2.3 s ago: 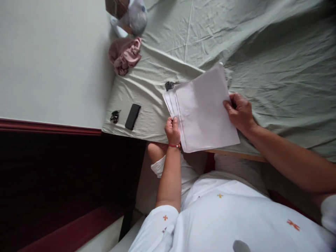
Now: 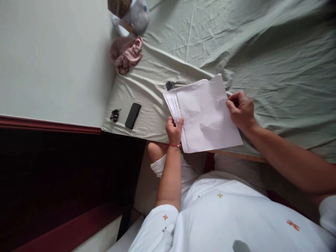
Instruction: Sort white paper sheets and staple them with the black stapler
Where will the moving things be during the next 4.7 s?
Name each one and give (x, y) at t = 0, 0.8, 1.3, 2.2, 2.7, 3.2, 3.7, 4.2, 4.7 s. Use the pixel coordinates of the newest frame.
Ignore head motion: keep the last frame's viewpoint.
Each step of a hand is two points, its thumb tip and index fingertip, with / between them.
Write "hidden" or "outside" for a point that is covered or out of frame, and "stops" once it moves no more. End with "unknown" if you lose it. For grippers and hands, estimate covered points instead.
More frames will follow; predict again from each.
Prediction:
stack of white paper sheets: (203, 115) (204, 116) (203, 115) (203, 115) (203, 115) (203, 115) (204, 116) (203, 116) (173, 105)
left hand: (184, 117)/(178, 119) (185, 118)/(179, 119) (184, 117)/(181, 117) (182, 116)/(182, 116) (186, 117)/(184, 117) (186, 118)/(183, 117) (184, 118)/(183, 117) (184, 118)/(183, 118) (162, 115)/(158, 112)
right hand: (226, 102)/(229, 102) (227, 102)/(229, 102) (227, 102)/(229, 102) (226, 103)/(229, 103) (226, 101)/(229, 102) (225, 104)/(230, 103) (225, 105)/(228, 101) (225, 105)/(224, 102) (224, 100)/(223, 109)

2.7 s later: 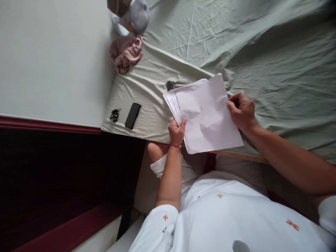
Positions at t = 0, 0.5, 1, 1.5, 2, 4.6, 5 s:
stack of white paper sheets: (204, 115) (204, 116) (204, 116) (204, 116) (173, 105) (201, 99) (202, 102)
left hand: (186, 117)/(184, 117) (186, 118)/(184, 118) (185, 118)/(183, 117) (185, 118)/(183, 118) (162, 115)/(158, 112) unknown
right hand: (227, 102)/(230, 103) (226, 104)/(231, 103) (225, 105)/(229, 102) (225, 105)/(225, 103) (225, 101)/(224, 109) (221, 106)/(220, 95) (220, 97)/(222, 94)

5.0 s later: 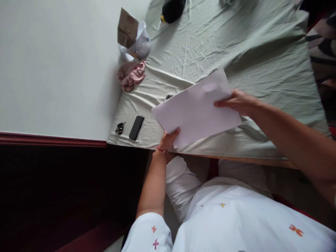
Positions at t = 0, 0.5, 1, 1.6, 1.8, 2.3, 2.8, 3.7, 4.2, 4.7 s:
stack of white paper sheets: (198, 111) (208, 126) (224, 147) (215, 129) (210, 122) (208, 121) (207, 120) (212, 121) (215, 121) (215, 118)
left hand: (179, 128)/(177, 123) (185, 137)/(186, 133) (192, 147)/(193, 143) (177, 118)/(174, 118) (174, 113)/(170, 113) (172, 112)/(168, 112) unknown
right hand: (213, 105)/(215, 103) (226, 104)/(224, 86) (223, 121)/(219, 120) (216, 106)/(215, 107) (212, 102)/(210, 104) (213, 103)/(212, 104) (214, 103)/(212, 104) (220, 105)/(220, 107) (229, 106)/(228, 109) (229, 107)/(229, 108)

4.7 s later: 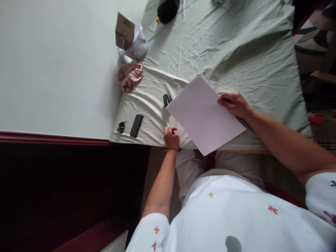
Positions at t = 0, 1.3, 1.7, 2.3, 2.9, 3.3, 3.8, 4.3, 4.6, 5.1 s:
stack of white paper sheets: (205, 115) (205, 123) (206, 124) (205, 123) (205, 122) (205, 122) (204, 121) (205, 121) (206, 119) (206, 119)
left hand: (173, 133)/(176, 131) (177, 124)/(177, 127) unknown
right hand: (217, 103)/(218, 105) (215, 108)/(216, 106) (214, 109)/(215, 107) (215, 105)/(223, 106) (214, 102)/(223, 104) (215, 103)/(223, 105) (216, 101)/(226, 104) (215, 101)/(225, 105) (216, 97)/(228, 102) (214, 99)/(225, 102)

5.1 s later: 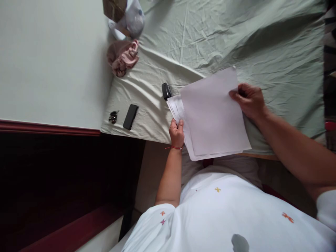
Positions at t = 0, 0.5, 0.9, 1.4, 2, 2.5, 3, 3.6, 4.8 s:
stack of white paper sheets: (212, 115) (211, 117) (210, 121) (209, 122) (208, 123) (209, 123) (207, 124) (206, 122) (204, 122)
right hand: (226, 93)/(237, 97) (225, 96)/(230, 96) (226, 100)/(224, 88) (227, 99)/(225, 86) (226, 102)/(221, 103) (226, 100)/(221, 95) (226, 103)/(220, 104) (220, 104)/(218, 106) (228, 98)/(224, 99)

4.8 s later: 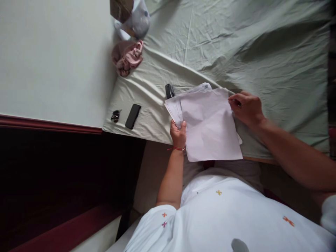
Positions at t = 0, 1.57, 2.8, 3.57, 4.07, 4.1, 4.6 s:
stack of white paper sheets: (207, 124) (209, 91) (205, 99) (201, 100) (209, 104) (209, 102) (195, 86)
left hand: (184, 120)/(180, 119) (164, 118)/(160, 112) (177, 117)/(176, 118) (180, 120)/(175, 117) (182, 117)/(179, 117) (182, 117)/(179, 118) (176, 111)/(175, 109)
right hand: (231, 101)/(227, 102) (224, 106)/(233, 94) (218, 101)/(220, 96) (217, 105)/(220, 96) (217, 102)/(218, 100) (217, 101)/(218, 99) (217, 95)/(225, 99)

